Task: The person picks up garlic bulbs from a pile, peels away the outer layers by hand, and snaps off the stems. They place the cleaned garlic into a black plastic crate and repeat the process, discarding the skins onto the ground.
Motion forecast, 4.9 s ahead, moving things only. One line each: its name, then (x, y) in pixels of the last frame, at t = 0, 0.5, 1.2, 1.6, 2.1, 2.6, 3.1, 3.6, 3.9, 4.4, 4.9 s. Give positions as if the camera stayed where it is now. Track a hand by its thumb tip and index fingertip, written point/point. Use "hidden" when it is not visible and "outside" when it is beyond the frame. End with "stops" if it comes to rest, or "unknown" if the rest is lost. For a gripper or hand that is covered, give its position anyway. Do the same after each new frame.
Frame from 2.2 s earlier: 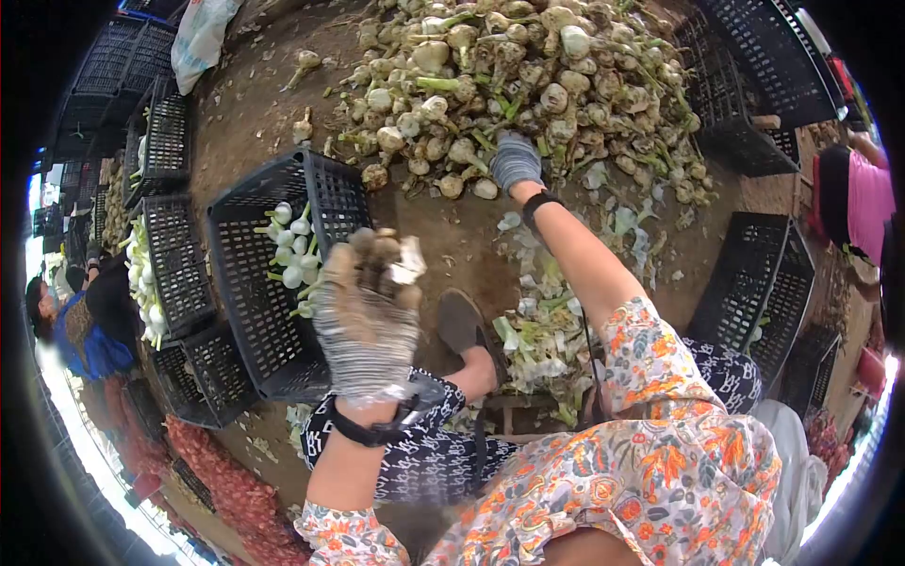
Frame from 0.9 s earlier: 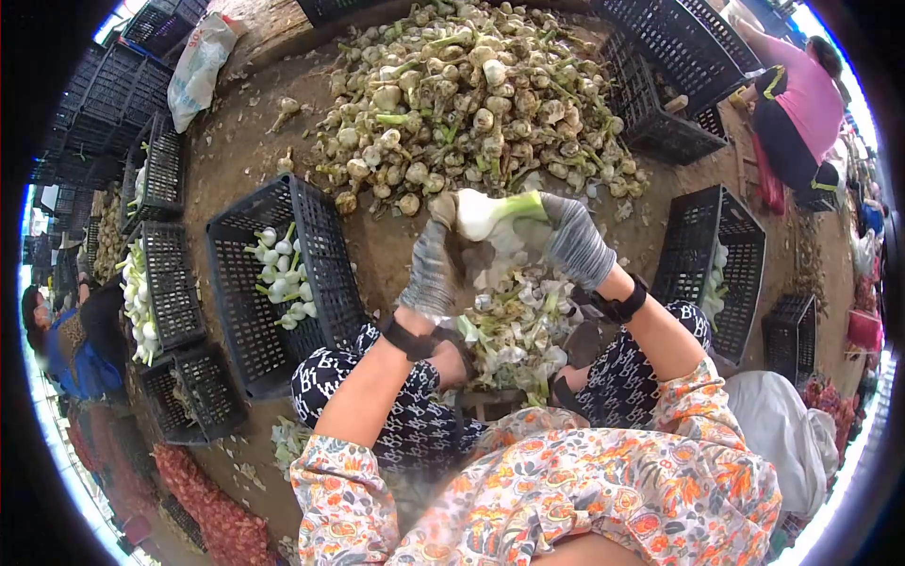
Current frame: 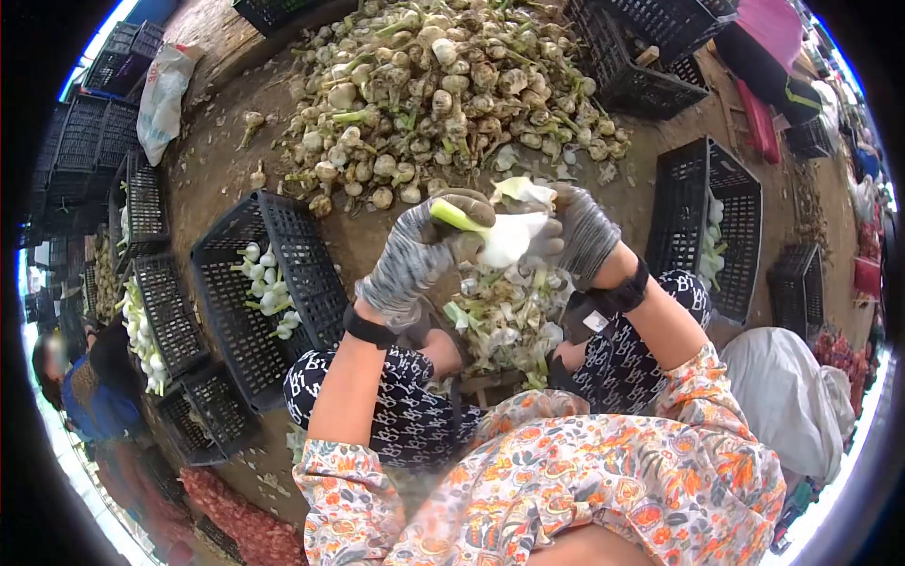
garlic bulb with green stem: (502, 238) (470, 200) (486, 214) (497, 214) (558, 230) hidden hidden hidden hidden hidden hidden
small garlic bulb with thin stem: hidden hidden hidden hidden hidden hidden hidden (488, 186) (498, 200) (509, 196) (531, 204)
left hand: (483, 241)/(484, 209) (438, 200)/(454, 192) (463, 211)/(468, 206) (472, 210)/(478, 207) (545, 247)/(535, 209) (506, 226)/(501, 209) (472, 211)/(460, 191) (491, 195)/(480, 169) (479, 184)/(495, 194) (511, 202)/(493, 168) (522, 210)/(522, 186)
right hand: (543, 191)/(528, 199) (548, 260)/(535, 238) (524, 212)/(532, 187) (539, 216)/(538, 196) (586, 210)/(554, 208) (528, 122)/(531, 123) (507, 134)/(501, 129) (512, 175)/(507, 176) (530, 206)/(525, 186) (541, 208)/(532, 195) (567, 188)/(552, 188)

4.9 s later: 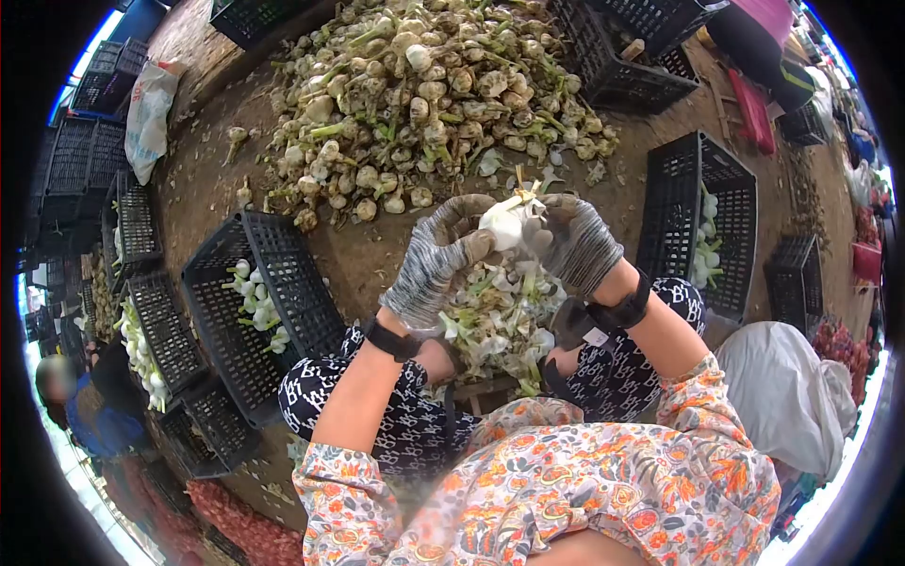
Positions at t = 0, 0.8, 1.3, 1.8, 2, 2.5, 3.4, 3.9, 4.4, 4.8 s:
small garlic bulb with thin stem: (503, 224) (485, 221) (490, 225) (484, 231) (490, 227) (362, 252) hidden hidden hidden hidden
garlic bulb with thick stem: hidden hidden hidden hidden hidden hidden (417, 135) (460, 225) (469, 220) (479, 225)
left hand: (489, 235)/(492, 205) (459, 219)/(471, 196) (480, 223)/(484, 201) (485, 233)/(490, 210) (469, 223)/(467, 202) (343, 236)/(365, 228) (383, 221)/(349, 188) (483, 266)/(456, 192) (492, 252)/(472, 192) (487, 246)/(480, 198)
right hand: (543, 202)/(527, 203) (542, 227)/(521, 231) (510, 210)/(509, 200) (509, 225)/(509, 202) (524, 214)/(519, 197) (504, 248)/(503, 228) (452, 139)/(448, 127) (485, 216)/(481, 192) (498, 205)/(493, 190) (507, 219)/(513, 200)

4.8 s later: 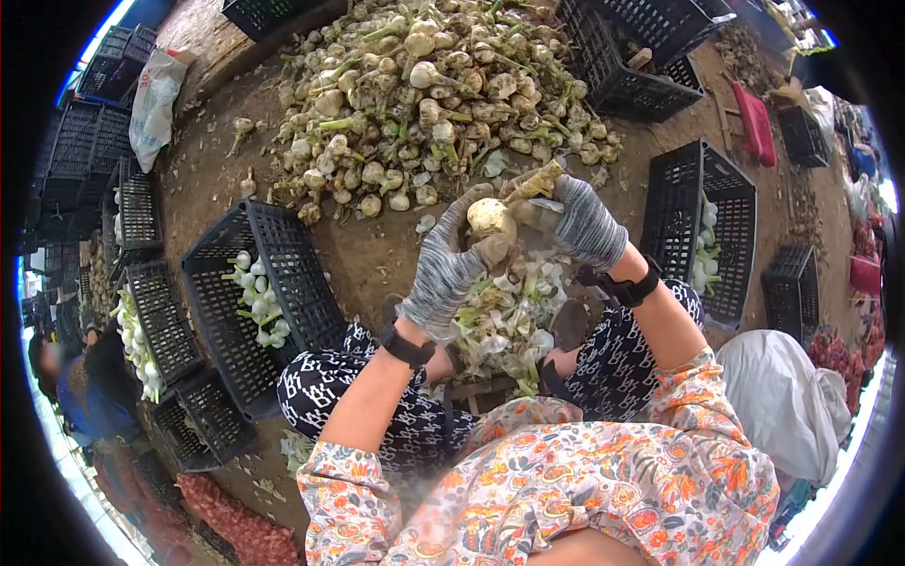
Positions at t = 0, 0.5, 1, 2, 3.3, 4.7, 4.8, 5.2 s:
garlic bulb with thick stem: (491, 219) (473, 210) (492, 229) (512, 240) (508, 245) hidden hidden hidden
large white garlic bulb: (423, 75) (423, 75) (423, 75) (423, 75) (423, 75) (465, 202) (483, 210) (504, 223)
left hand: (502, 238)/(493, 194) (431, 198)/(478, 210) (464, 195)/(490, 199) (502, 233)/(501, 218) (508, 241)/(508, 230) (492, 225)/(460, 176) (509, 236)/(476, 181) (522, 248)/(496, 198)
right hand: (518, 215)/(523, 197) (521, 229)/(514, 217) (523, 237)/(516, 226) (547, 190)/(528, 196) (524, 258)/(518, 222) (508, 148)/(501, 152) (503, 193)/(513, 177) (533, 215)/(527, 204)

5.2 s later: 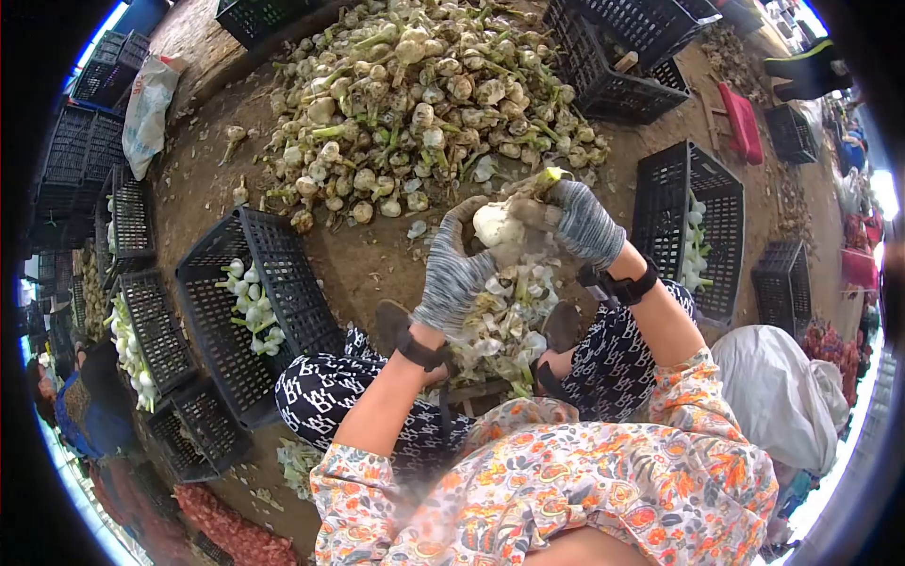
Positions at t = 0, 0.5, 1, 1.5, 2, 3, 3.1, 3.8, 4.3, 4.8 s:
large white garlic bulb: (496, 224) (490, 215) (505, 231) (523, 260) (456, 205) hidden hidden hidden hidden hidden
garlic bulb with dry brown stem: hidden hidden hidden hidden hidden hidden hidden (440, 202) (500, 221) (502, 216)
left hand: (514, 248)/(488, 201) (443, 201)/(492, 222) (505, 229)/(496, 211) (500, 250)/(504, 235) (424, 209)/(441, 198) (471, 227)/(466, 216) (456, 223)/(450, 212) (459, 216)/(435, 188) (518, 250)/(492, 193) (509, 232)/(503, 192)
right hand: (524, 217)/(518, 206) (526, 236)/(520, 220) (541, 231)/(524, 216) (538, 209)/(531, 223) (576, 234)/(576, 195) (556, 150)/(548, 147) (490, 143)/(483, 146) (461, 217)/(465, 188) (522, 210)/(515, 197) (528, 207)/(521, 196)

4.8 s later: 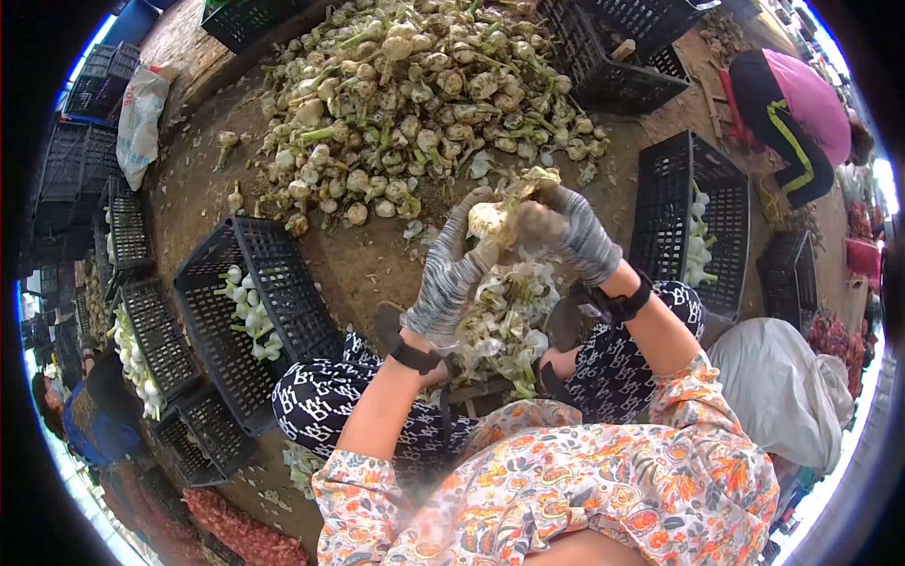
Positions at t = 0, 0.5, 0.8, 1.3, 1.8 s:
left hand: (497, 242)/(492, 195) (484, 234)/(494, 201) (476, 222)/(497, 202) (464, 210)/(500, 210) (520, 246)/(478, 200)
right hand: (518, 212)/(512, 198) (524, 217)/(517, 202) (529, 211)/(521, 206) (528, 232)/(521, 213) (503, 238)/(503, 233)

